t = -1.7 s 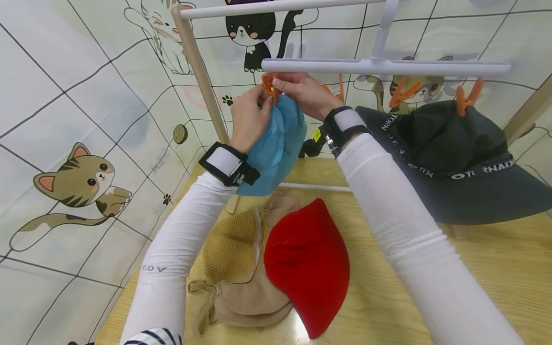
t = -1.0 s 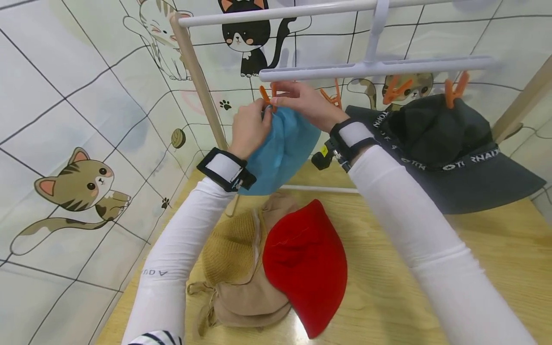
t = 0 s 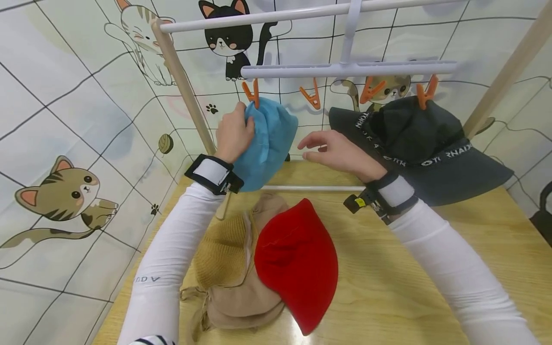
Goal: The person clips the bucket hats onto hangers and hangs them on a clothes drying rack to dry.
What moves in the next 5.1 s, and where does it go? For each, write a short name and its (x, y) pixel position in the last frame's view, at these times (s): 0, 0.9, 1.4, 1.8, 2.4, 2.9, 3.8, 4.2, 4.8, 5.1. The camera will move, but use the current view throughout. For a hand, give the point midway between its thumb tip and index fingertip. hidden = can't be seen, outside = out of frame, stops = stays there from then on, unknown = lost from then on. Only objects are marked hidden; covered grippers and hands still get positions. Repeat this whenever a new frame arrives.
light blue bucket hat: (266, 144) (252, 146) (245, 146) (243, 143) (243, 139) (232, 138) stops
red bucket hat: (297, 261) (297, 261) (297, 261) (297, 261) (297, 261) (297, 261) (297, 261) (298, 261) (297, 252) (295, 246)
left hand: (253, 114) (236, 119) (227, 119) (226, 115) (221, 122) (231, 178) (265, 243) (269, 243) (271, 222) (275, 209)
right hand: (306, 152) (325, 152) (322, 169) (317, 189) (320, 198) (332, 206) (351, 217) (353, 221) stops

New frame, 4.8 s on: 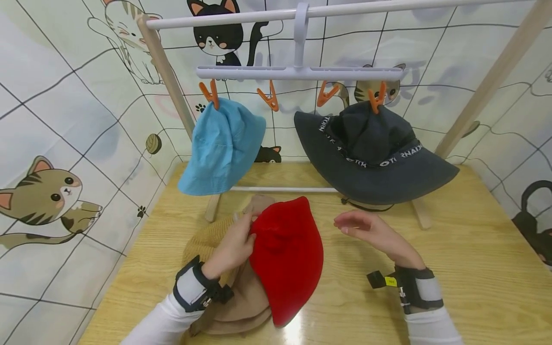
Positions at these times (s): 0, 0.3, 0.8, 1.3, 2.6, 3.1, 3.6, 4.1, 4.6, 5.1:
red bucket hat: (287, 255) (285, 249) (271, 228) (264, 218) (261, 192) (264, 179) (268, 170) stops
left hand: (261, 225) (265, 212) (261, 190) (257, 179) (257, 154) (261, 137) (267, 128) (271, 125) stops
right hand: (342, 225) (344, 225) (344, 227) (343, 229) (327, 210) (316, 178) (307, 148) (293, 120) (281, 104) (268, 90)

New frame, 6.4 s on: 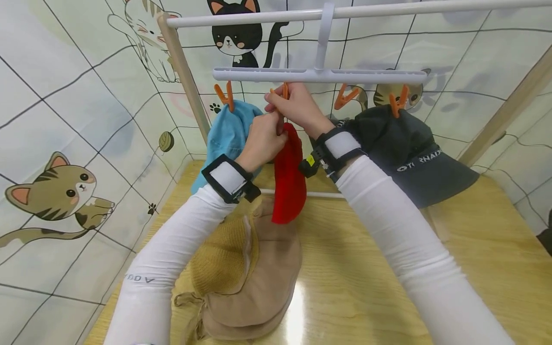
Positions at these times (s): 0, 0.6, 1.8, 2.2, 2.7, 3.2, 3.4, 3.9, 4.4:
red bucket hat: (289, 173) (295, 169) (288, 165) (288, 166) (288, 161) stops
left hand: (288, 130) (286, 124) (286, 120) (290, 125) (276, 142) (260, 174) (256, 186) (232, 216) (208, 230)
right hand: (273, 91) (277, 94) (282, 97) (282, 101) (305, 118) (314, 156) (317, 169) (324, 198) (323, 215)

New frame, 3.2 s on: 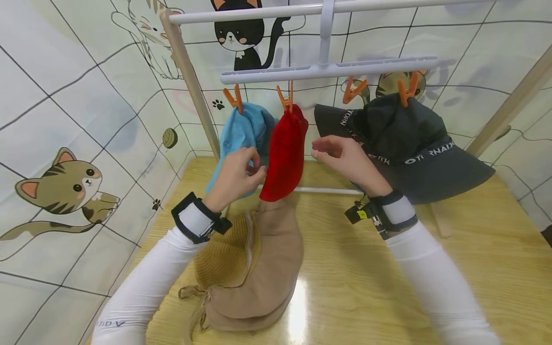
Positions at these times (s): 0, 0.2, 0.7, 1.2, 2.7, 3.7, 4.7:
woven straw hat with beige brim: (248, 267) (248, 267) (248, 267) (248, 267) (252, 264) (300, 274) (320, 274)
left hand: (263, 168) (259, 181) (235, 210) (211, 224) (214, 233) (271, 239) (318, 228)
right hand: (317, 150) (319, 164) (326, 193) (326, 210) (316, 231) (318, 246) (323, 260)

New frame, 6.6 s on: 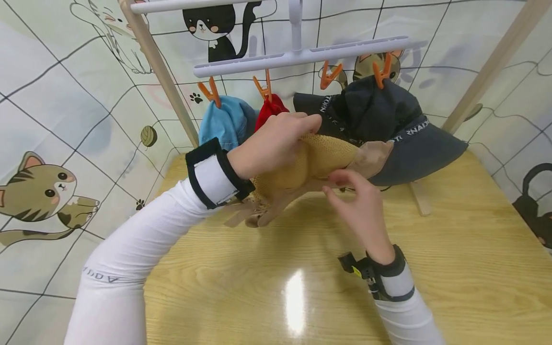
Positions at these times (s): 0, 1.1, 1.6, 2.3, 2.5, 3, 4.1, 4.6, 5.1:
woven straw hat with beige brim: (310, 172) (334, 182) (351, 178) (330, 162) (324, 158) (306, 158) (296, 155) (304, 163) (285, 160)
left hand: (311, 141) (347, 149) (355, 141) (327, 125) (319, 124) (294, 124) (287, 124) (298, 128) (273, 128)
right hand: (331, 184) (373, 168) (388, 147) (362, 124) (355, 116) (346, 95) (335, 76) stops

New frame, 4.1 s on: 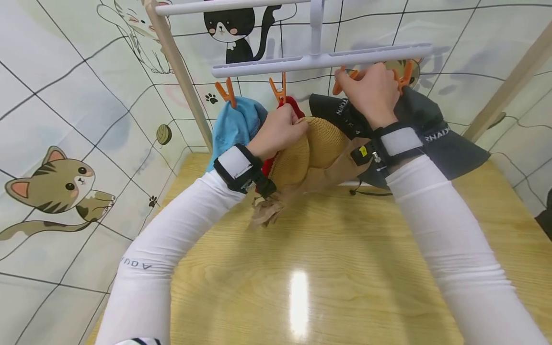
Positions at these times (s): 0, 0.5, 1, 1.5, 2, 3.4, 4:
woven straw hat with beige brim: (310, 159) (318, 167) (300, 163) (298, 157) (313, 154) (347, 166) (347, 163)
left hand: (303, 128) (313, 132) (289, 131) (292, 126) (312, 111) (338, 113) (344, 108)

